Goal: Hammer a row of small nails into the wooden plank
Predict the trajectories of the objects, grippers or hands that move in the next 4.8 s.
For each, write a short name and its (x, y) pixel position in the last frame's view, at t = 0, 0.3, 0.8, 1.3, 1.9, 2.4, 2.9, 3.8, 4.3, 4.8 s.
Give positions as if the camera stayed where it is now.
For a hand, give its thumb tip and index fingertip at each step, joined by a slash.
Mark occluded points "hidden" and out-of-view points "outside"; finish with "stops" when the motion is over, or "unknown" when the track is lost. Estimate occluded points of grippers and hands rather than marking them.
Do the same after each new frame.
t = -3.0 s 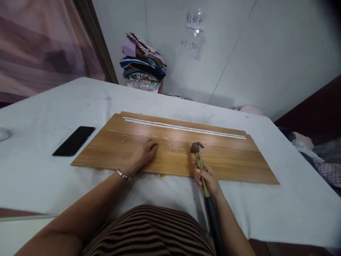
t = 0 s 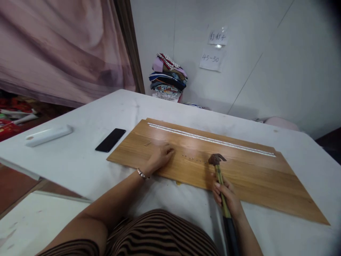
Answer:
left hand: (173, 150)/(174, 152) (159, 143)/(157, 139) (167, 152)/(165, 144) (159, 146)/(159, 147) (155, 142)/(155, 146) (155, 142)/(155, 144) (152, 141)/(154, 143) (169, 148)/(168, 150) (175, 156)/(176, 156) (169, 150)/(169, 149)

